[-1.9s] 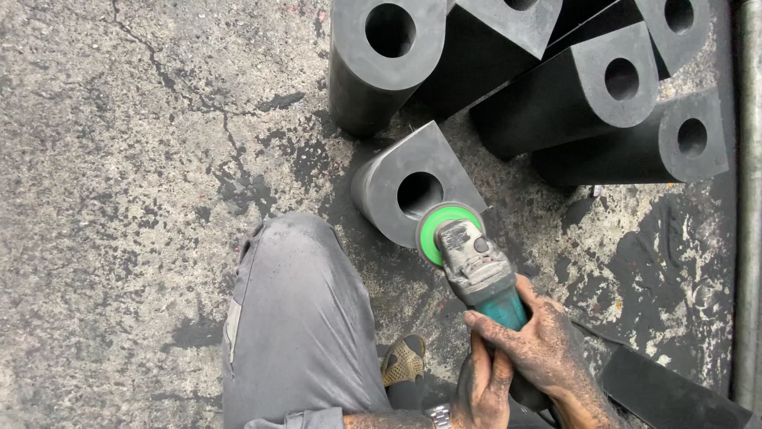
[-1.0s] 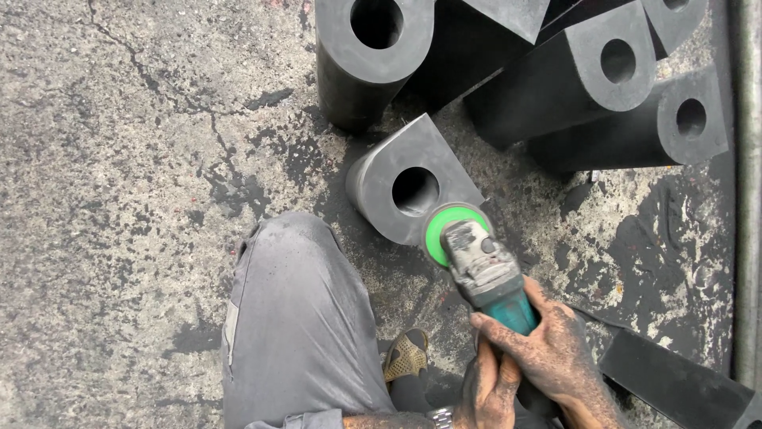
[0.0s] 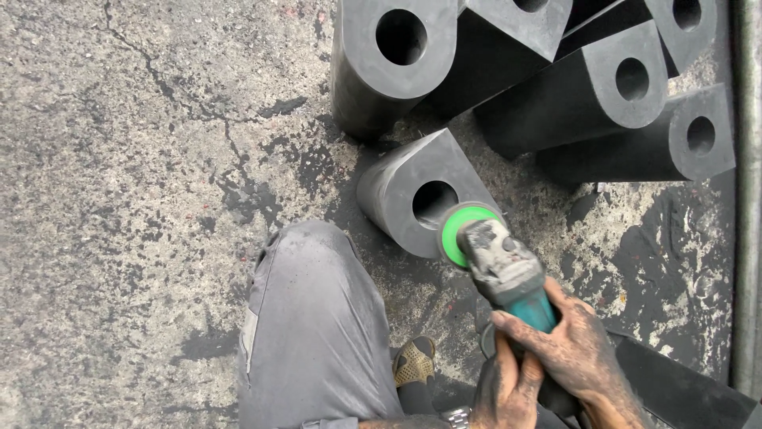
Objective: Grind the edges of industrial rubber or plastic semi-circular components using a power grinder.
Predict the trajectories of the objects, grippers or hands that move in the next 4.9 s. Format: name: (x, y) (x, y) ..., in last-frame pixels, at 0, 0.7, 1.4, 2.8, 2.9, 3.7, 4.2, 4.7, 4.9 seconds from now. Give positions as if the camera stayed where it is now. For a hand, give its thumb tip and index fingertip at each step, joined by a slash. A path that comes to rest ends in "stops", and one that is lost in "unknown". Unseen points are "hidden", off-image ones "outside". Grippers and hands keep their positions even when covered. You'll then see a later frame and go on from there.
teal angle grinder with green disc: (508, 278) (536, 281) (648, 281) (574, 334) (562, 329) (413, 301) (398, 294) (411, 294) (441, 293)
black D-shaped rubber block: (423, 194) (423, 194) (423, 194) (470, 255) (457, 261) (446, 265) stops
left hand: (527, 341)/(501, 309) (553, 344)/(517, 322) (655, 370)/(612, 307) (455, 263)/(435, 250) (433, 269)/(419, 254) (401, 302)/(380, 267) (402, 305)/(395, 276) (402, 305)/(388, 271) (407, 298)/(383, 266)
right hand: (493, 314)/(515, 288) (519, 309)/(536, 290) (636, 308)/(616, 301) (559, 366)/(543, 336) (551, 363)/(541, 329) (422, 344)/(414, 301) (405, 338)/(396, 293) (419, 336)/(410, 295) (447, 336)/(441, 300)

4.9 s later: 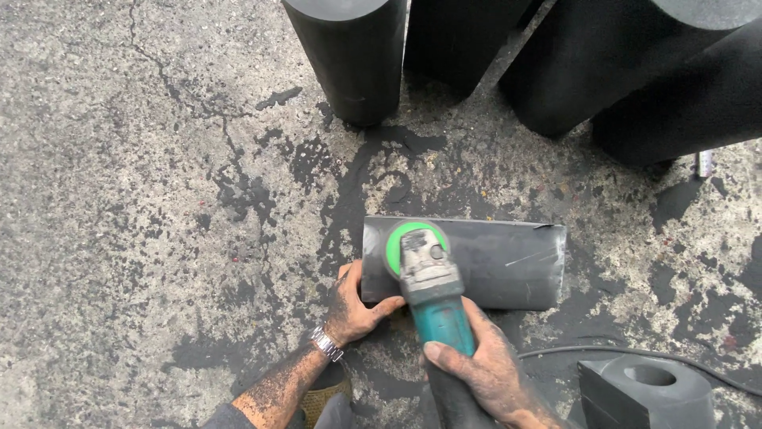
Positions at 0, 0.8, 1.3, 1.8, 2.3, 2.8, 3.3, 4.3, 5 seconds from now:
teal angle grinder with green disc: (433, 290) (411, 280) (466, 288) (517, 288) (663, 308) (664, 336) (597, 330) (411, 355) (439, 338)
black D-shaped rubber block: (464, 263) (461, 263) (456, 262) (446, 261) (446, 257) (455, 232) (443, 192) stops
left hand: (401, 303)/(378, 264) (396, 303)/(376, 267) (399, 302)/(375, 259) (399, 300)/(369, 255) (395, 292)/(372, 254) (390, 225)/(384, 239) (392, 212)/(372, 201) (357, 169)/(361, 175) (357, 168)/(361, 178)
right hand: (432, 347)/(440, 304) (409, 335)/(415, 291) (466, 341)/(468, 303) (516, 348)/(510, 306) (656, 361)/(623, 320) (656, 390)/(617, 345) (581, 380)/(566, 341) (401, 396)/(407, 342) (424, 373)/(435, 339)

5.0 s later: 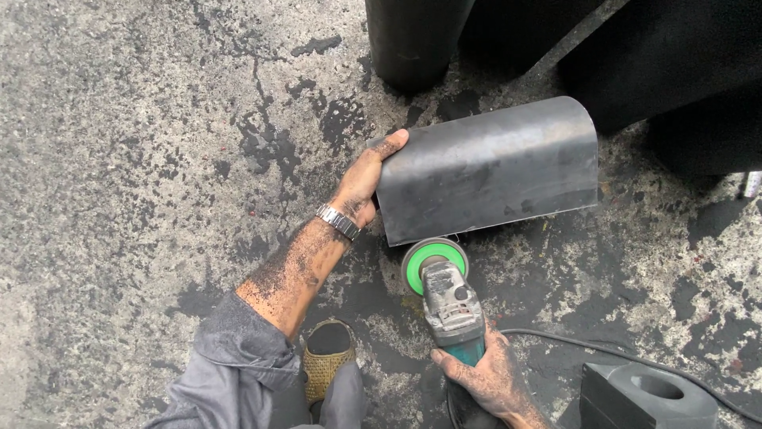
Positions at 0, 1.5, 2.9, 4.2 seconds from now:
teal angle grinder with green disc: (456, 322) (495, 306) (691, 311) (649, 371)
black D-shaped rubber block: (488, 170) (479, 172) (457, 155) (567, 142)
left hand: (399, 133)/(397, 145) (403, 130)/(401, 140) (399, 115)/(393, 138) (604, 183)/(601, 111)
right hand: (439, 355)/(450, 322) (480, 339)/(485, 317) (666, 332)/(644, 312) (635, 401)/(611, 362)

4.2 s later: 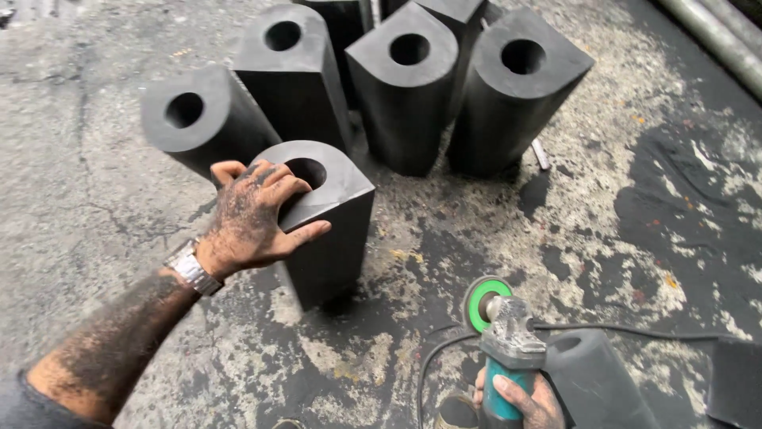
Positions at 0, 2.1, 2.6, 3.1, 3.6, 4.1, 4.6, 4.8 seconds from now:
teal angle grinder with green disc: (512, 348) hidden (450, 368) (433, 351) (434, 339) (403, 353) (433, 321) (434, 319)
black D-shaped rubber block: (319, 220) (337, 250) stops

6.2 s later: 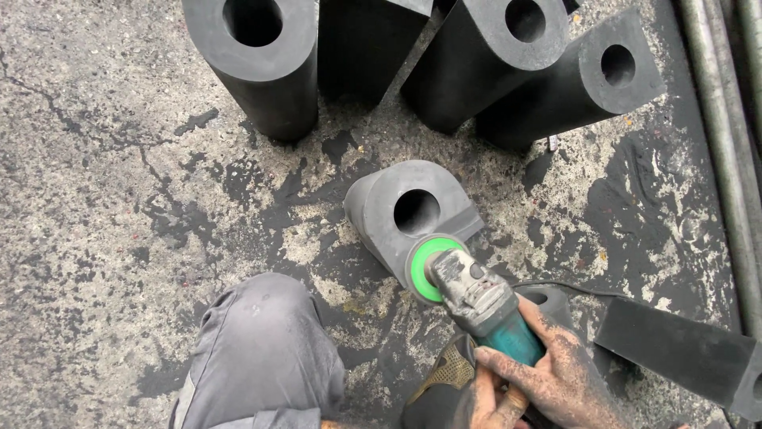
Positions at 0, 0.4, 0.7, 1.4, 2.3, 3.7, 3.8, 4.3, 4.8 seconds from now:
teal angle grinder with green disc: (483, 307) (485, 321) (505, 301) (533, 318) (504, 317) (510, 306) (482, 321) (492, 335) (467, 308)
right hand: (492, 345)/(510, 300) (492, 353)/(517, 308) (501, 346)/(519, 310) (521, 364)/(526, 331) (499, 338)/(504, 326) (505, 327)/(509, 320) (483, 343)/(492, 319) (490, 360)/(495, 330) (467, 336)/(473, 310)

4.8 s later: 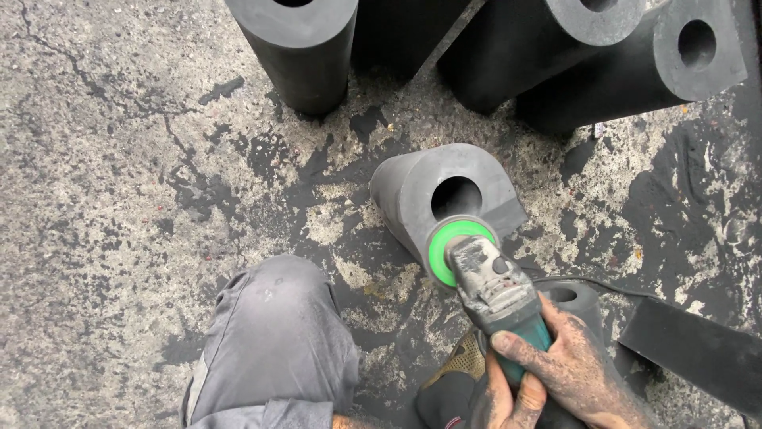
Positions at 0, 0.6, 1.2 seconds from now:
teal angle grinder with green disc: (500, 303) (518, 302) (522, 301)
left hand: (525, 373)/(487, 333) (518, 355)/(475, 324) (512, 354)/(470, 331)
right hand: (500, 333)/(505, 305) (514, 329)/(524, 306) (517, 323)/(523, 307)

